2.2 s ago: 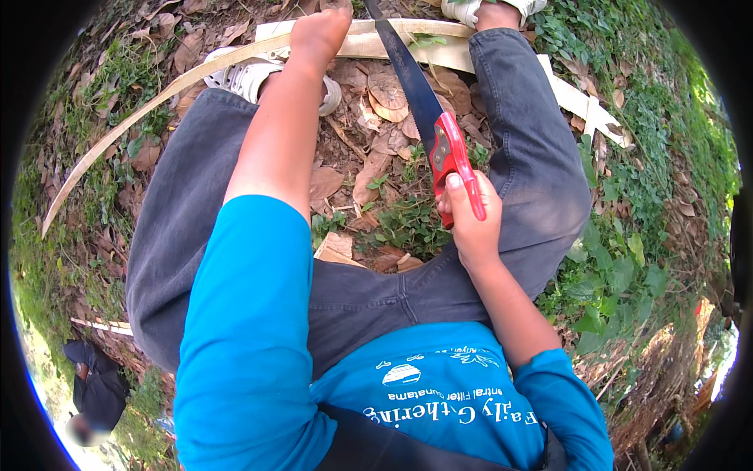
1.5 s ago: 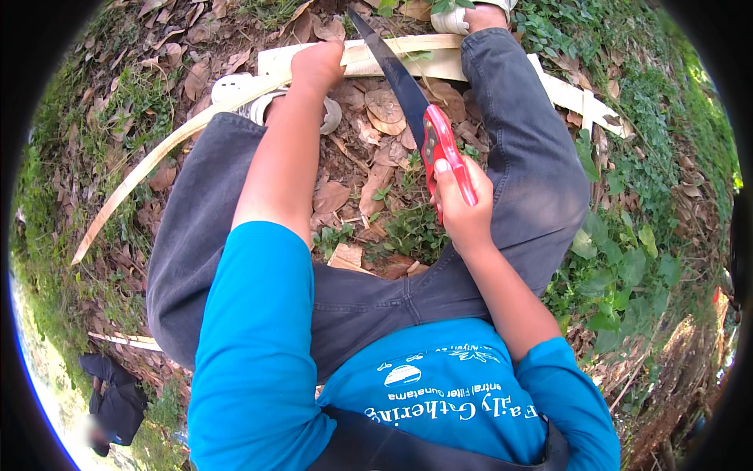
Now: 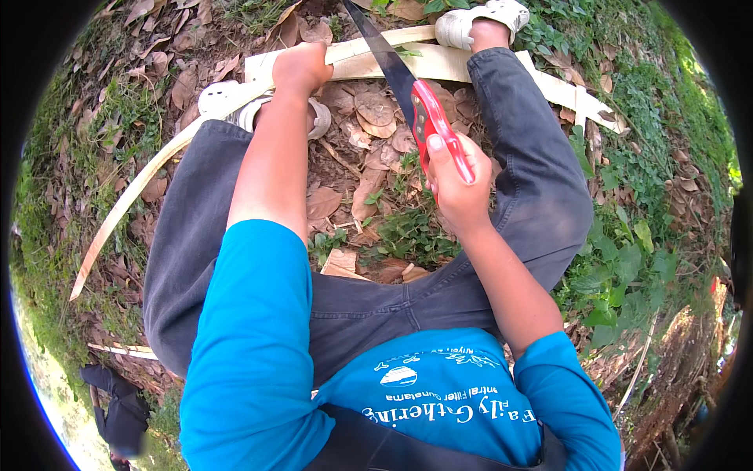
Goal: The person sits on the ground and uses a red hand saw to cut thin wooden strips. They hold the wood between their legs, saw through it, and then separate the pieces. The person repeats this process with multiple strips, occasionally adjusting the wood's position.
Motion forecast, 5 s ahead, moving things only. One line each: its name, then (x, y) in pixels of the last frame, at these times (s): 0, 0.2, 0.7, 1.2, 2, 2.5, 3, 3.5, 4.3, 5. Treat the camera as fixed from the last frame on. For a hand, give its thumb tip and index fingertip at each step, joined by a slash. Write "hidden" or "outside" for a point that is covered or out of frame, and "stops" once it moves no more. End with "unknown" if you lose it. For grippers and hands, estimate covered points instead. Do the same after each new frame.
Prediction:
red-handled hand saw: (407, 89) (398, 86) (402, 94) (403, 91) (381, 87) (387, 87) (387, 68) (443, 75) (455, 64) (394, 76)
long curved wooden strip: (235, 101) (234, 100) (232, 100) (230, 101) (223, 110) (219, 104) (223, 99) (226, 96) (222, 98) (220, 98)
left hand: (327, 65)/(318, 55) (326, 64)/(317, 54) (325, 64)/(315, 56) (324, 63)/(316, 54) (321, 67)/(314, 58) (323, 65)/(316, 60) (320, 57)/(313, 52) stops
right hand: (432, 138)/(431, 158) (421, 134)/(424, 155) (418, 141)/(421, 158) (423, 138)/(430, 160) (389, 142)/(396, 160) (405, 145)/(412, 155) (406, 116)/(414, 134) (467, 134)/(470, 154) (499, 124)/(489, 139) (420, 124)/(426, 142)

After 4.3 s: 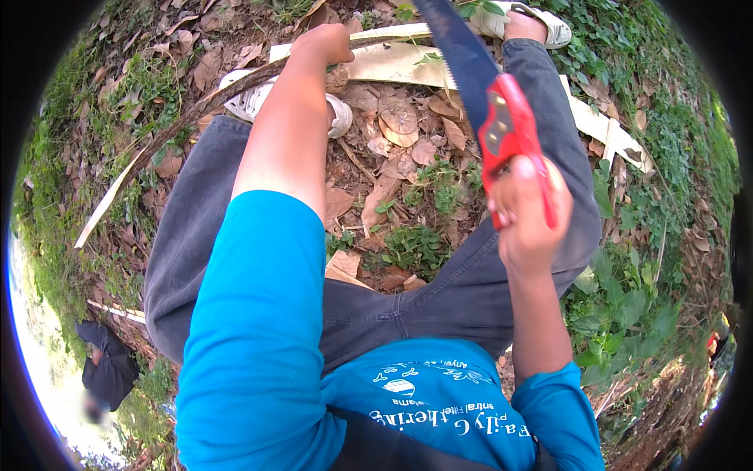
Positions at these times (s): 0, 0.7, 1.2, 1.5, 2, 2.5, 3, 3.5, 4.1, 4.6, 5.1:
red-handled hand saw: (482, 88) (419, 88) (462, 152) (483, 94) (454, 118) (643, 215) (585, 257) (525, 209) (433, 130) (431, 131) (449, 139)
long curved wooden strip: (244, 85) (241, 85) (236, 88) (239, 86) (223, 98) (213, 102) (229, 125) (232, 121) (235, 112) (235, 107) (228, 109)
left hand: (346, 55)/(337, 47) (347, 55)/(333, 49) (348, 55)/(337, 49) (350, 59)/(342, 49) (340, 60)/(313, 51) (329, 60)/(322, 52) (319, 92)/(310, 81) (319, 106)/(328, 65) (356, 79)/(342, 68) (352, 77)/(341, 66) (349, 70)/(343, 64)
right hand: (520, 162)/(506, 175) (439, 142)/(442, 162) (494, 220)/(488, 234) (512, 139)/(504, 158) (511, 186)/(503, 204) (643, 371)/(628, 356) (604, 385)/(583, 370) (560, 292)/(539, 292) (455, 184)/(459, 208) (455, 183)/(457, 204) (487, 192)/(486, 218)

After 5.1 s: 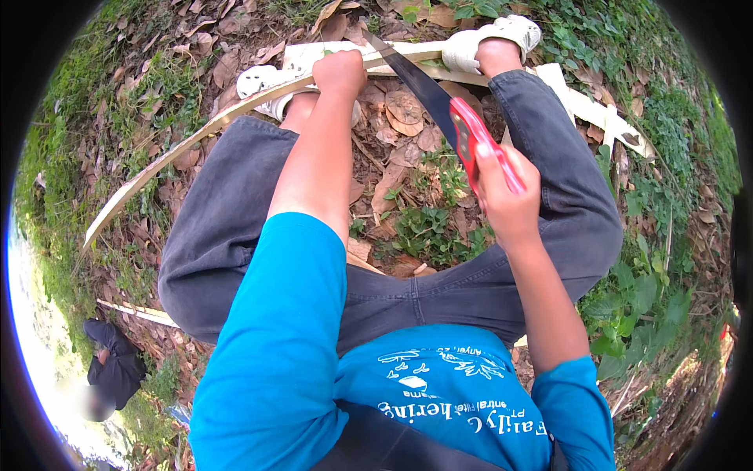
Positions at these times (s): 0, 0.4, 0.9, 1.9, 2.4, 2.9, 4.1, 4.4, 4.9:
red-handled hand saw: (445, 111) (432, 120) (494, 72) (462, 132) (421, 93) (432, 102) (416, 80) (412, 98) (439, 129)
right hand: (483, 155)/(485, 182) (459, 169)/(462, 189) (548, 149)/(531, 165) (497, 178)/(496, 197) (441, 133)/(445, 151) (467, 148)/(468, 174) (439, 109)/(441, 131) (415, 144)/(423, 159) (467, 174)/(463, 191)

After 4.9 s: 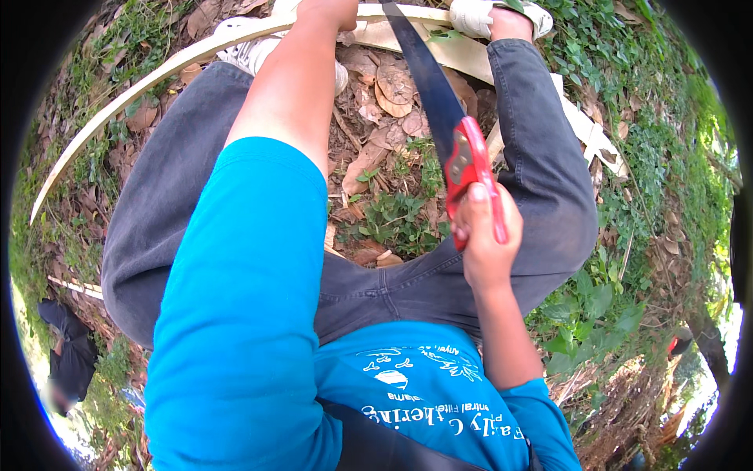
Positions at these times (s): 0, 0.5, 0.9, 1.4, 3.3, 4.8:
red-handled hand saw: (446, 120) (429, 73) (686, 286) hidden (553, 286) (553, 286)
long curved wooden strip: (215, 44) (219, 41) (219, 46) (226, 60) (340, 120) (275, 98)
left hand: (350, 25)/(344, 17) (350, 27)/(347, 19) (357, 29)/(354, 16) (353, 33)/(344, 18) (141, 169)/(124, 169) (150, 155)/(110, 173)
right hand: (472, 178)/(462, 193) (464, 114)/(460, 140) (634, 386)/(623, 373) (538, 272)/(534, 273) (606, 200)/(623, 198) (616, 196)/(627, 197)

